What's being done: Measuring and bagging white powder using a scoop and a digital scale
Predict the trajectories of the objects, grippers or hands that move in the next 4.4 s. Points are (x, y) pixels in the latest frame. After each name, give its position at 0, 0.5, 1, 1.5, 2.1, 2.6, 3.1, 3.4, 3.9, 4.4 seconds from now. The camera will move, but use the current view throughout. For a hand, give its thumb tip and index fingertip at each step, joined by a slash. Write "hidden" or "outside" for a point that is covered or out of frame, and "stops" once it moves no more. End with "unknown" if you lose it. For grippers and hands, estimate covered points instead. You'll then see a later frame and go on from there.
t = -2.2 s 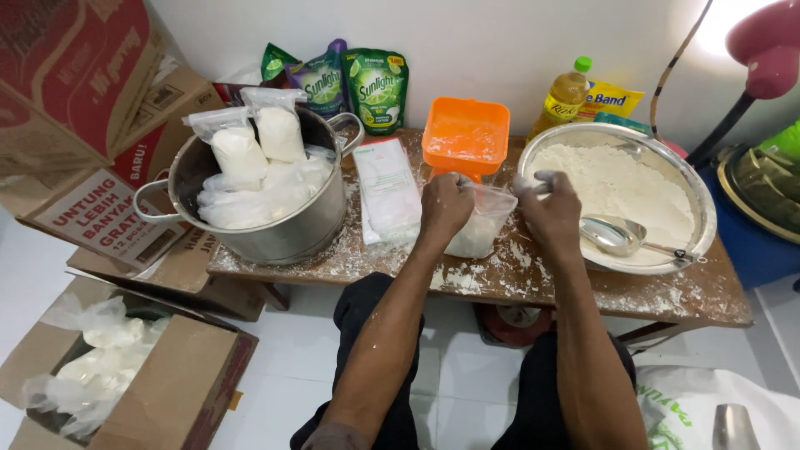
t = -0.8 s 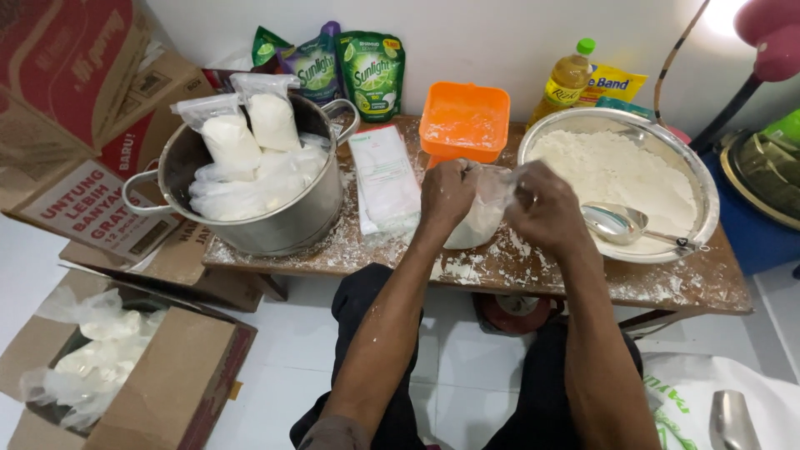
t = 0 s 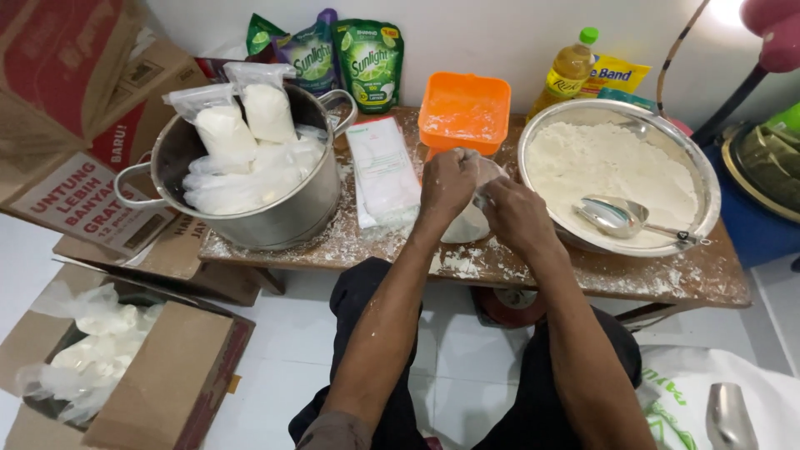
clear plastic bag of white powder: (471, 212) (476, 207) (479, 208) (489, 206) (483, 209) (485, 204) (481, 207) (483, 213) (483, 211) (477, 207)
left hand: (473, 158)/(471, 171) (466, 160)/(470, 147) (476, 166)/(477, 146) (485, 200)/(489, 179) (481, 170)/(469, 153) (472, 165)/(473, 164) (475, 166)/(478, 158) (491, 207)/(482, 183) (470, 194)/(454, 191) (470, 187)/(456, 187)
right hand: (486, 203)/(485, 195) (509, 175)/(505, 168) (514, 197)/(518, 186) (520, 180)/(519, 161) (519, 180)/(517, 168) (527, 185)/(524, 161) (528, 201)/(523, 196) (527, 197)/(523, 196) (529, 195)/(527, 196) (524, 199)/(523, 197)

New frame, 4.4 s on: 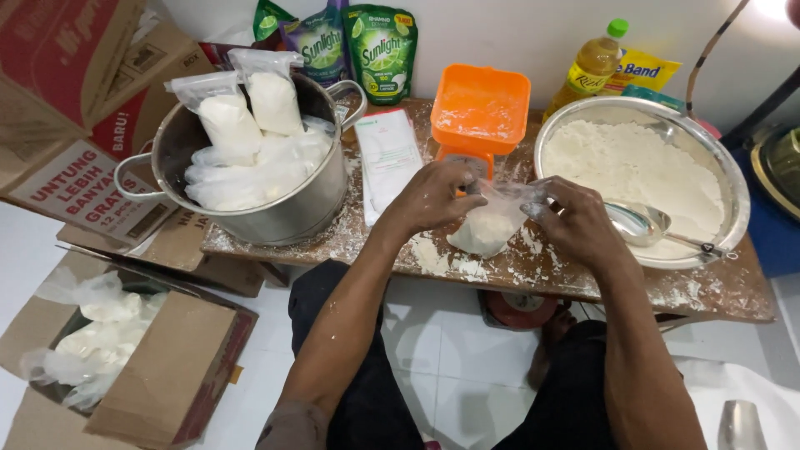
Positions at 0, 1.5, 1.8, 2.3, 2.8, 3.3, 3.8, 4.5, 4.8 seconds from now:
left hand: (481, 201)/(465, 200) (481, 217)/(481, 214) (498, 212)/(481, 224) (492, 209)/(483, 201) (485, 184)/(484, 200) (488, 177)/(489, 183) (484, 183)/(492, 178) (497, 192)/(488, 182) (491, 189)/(493, 187)
right hand: (538, 215)/(537, 212) (504, 227)/(504, 217) (501, 227)/(506, 207) (500, 225)/(500, 223) (520, 193)/(517, 194) (539, 188)/(543, 174) (527, 194)/(524, 186) (527, 204)/(530, 201) (528, 206)/(527, 203)

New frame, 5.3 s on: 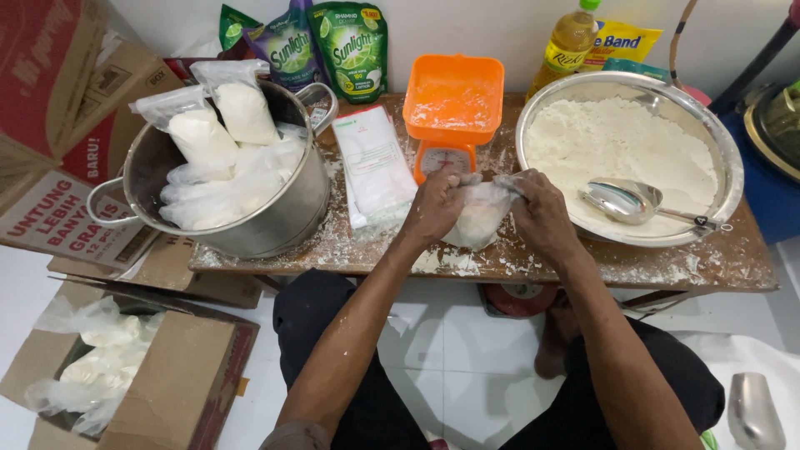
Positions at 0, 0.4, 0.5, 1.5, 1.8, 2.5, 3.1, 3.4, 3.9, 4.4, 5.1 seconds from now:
left hand: (473, 191)/(474, 185) (477, 193)/(460, 198) (478, 194)/(459, 200) (458, 189)/(470, 186) (476, 205)/(469, 196) (476, 207)/(470, 200) (474, 211)/(470, 203) (471, 209)/(470, 204) (463, 200)/(463, 207) (455, 198)/(450, 214) (466, 198)/(470, 199)
right hand: (515, 196)/(501, 190) (510, 201)/(505, 193) (510, 200)/(506, 193) (506, 211)/(506, 208) (506, 207)/(499, 200) (480, 220)/(496, 166) (478, 223)/(495, 171) (490, 219)/(491, 182) (505, 208)/(496, 199) (504, 202)/(500, 193) (496, 221)/(494, 208)

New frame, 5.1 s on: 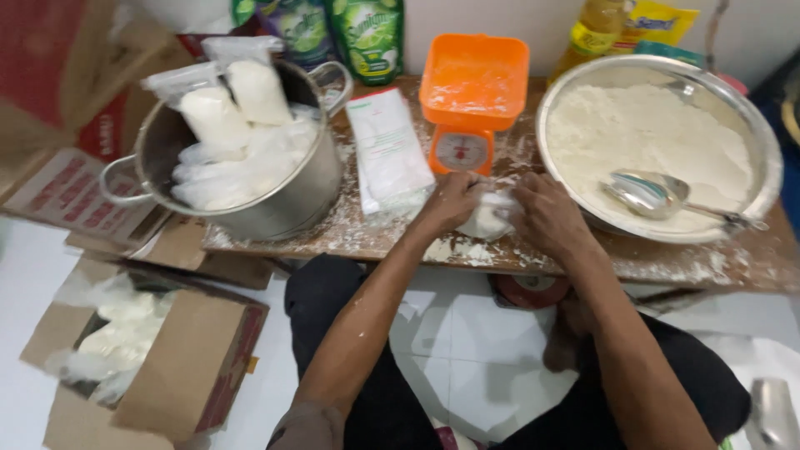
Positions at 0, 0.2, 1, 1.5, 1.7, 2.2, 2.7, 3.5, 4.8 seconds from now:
clear plastic bag of white powder: (488, 215) (489, 218) (494, 217) (490, 218) (491, 215) (493, 214) (496, 210) (438, 177) (172, 107)
left hand: (486, 188)/(490, 189) (484, 189)/(487, 186) (489, 197)/(480, 207) (494, 198)/(480, 204) (491, 197)/(476, 201) (497, 200)/(478, 207) (487, 188)/(467, 197) (417, 148)/(398, 159) (120, 66)/(96, 84)
right hand: (516, 213)/(515, 199) (517, 212)/(519, 209) (520, 207)/(519, 205) (514, 208)/(511, 201) (514, 207)/(515, 202) (520, 201)/(521, 203) (530, 193)/(528, 194) (471, 148)/(477, 146) (206, 49)/(192, 41)

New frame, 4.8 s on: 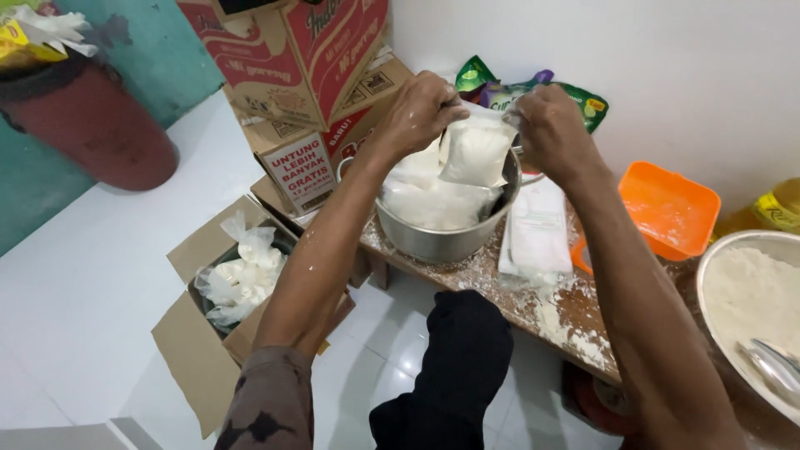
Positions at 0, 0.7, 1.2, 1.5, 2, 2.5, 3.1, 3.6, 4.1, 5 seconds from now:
clear plastic bag of white powder: (478, 150) (472, 138) (486, 150) (485, 156) (486, 155) (485, 154) (491, 161) (497, 168) stops
left hand: (462, 113)/(444, 119) (461, 105)/(454, 107) (479, 112)/(474, 111) (483, 115)/(478, 115) (481, 116)/(476, 116) (471, 103)/(470, 99) (547, 143)/(546, 138) (576, 232)/(578, 225) (562, 265)/(556, 268) (554, 259)/(550, 262)
right hand: (522, 121)/(517, 114) (504, 114)/(510, 123) (513, 122)/(515, 130) (522, 128)/(522, 136) (517, 130)/(520, 132) (522, 139)/(526, 128) (604, 215)/(616, 202) (614, 254)/(621, 249) (581, 282)/(580, 277) (568, 263)/(567, 263)

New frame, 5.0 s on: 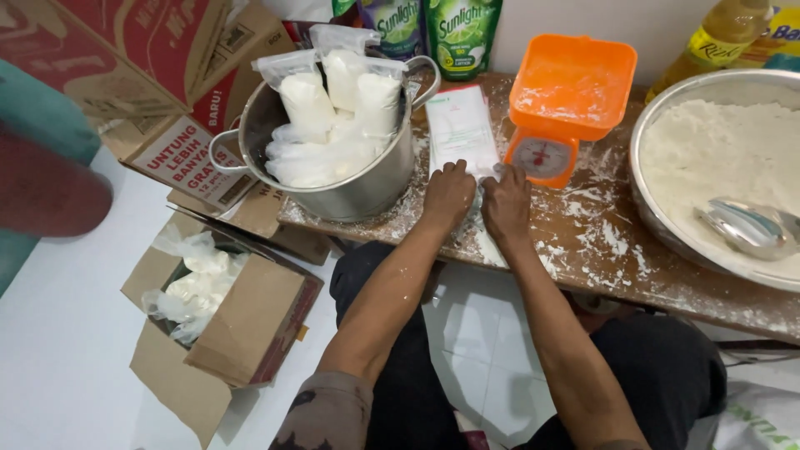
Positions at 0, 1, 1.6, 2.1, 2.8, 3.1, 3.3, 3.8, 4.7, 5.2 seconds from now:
empty clear plastic bag: hidden hidden (506, 174) (606, 211) (635, 234) (631, 219) (631, 220) (639, 219) (631, 197) (638, 214)
left hand: (464, 186)/(463, 191) (480, 176)/(480, 184) (448, 137)/(460, 133) (557, 175)/(542, 162) (654, 190)/(659, 170) (640, 185)/(638, 158) (646, 181)/(626, 154) (629, 189)/(640, 170) (620, 197)/(619, 194) (642, 209)/(612, 232)
right hand: (484, 185)/(484, 185) (496, 176)/(500, 170) (561, 206)/(559, 197) (699, 213)/(695, 210) (678, 221)/(672, 205) (661, 218)/(656, 213) (654, 214)/(661, 215) (663, 198)/(665, 210) (652, 207)/(663, 199) (653, 217)/(657, 220)

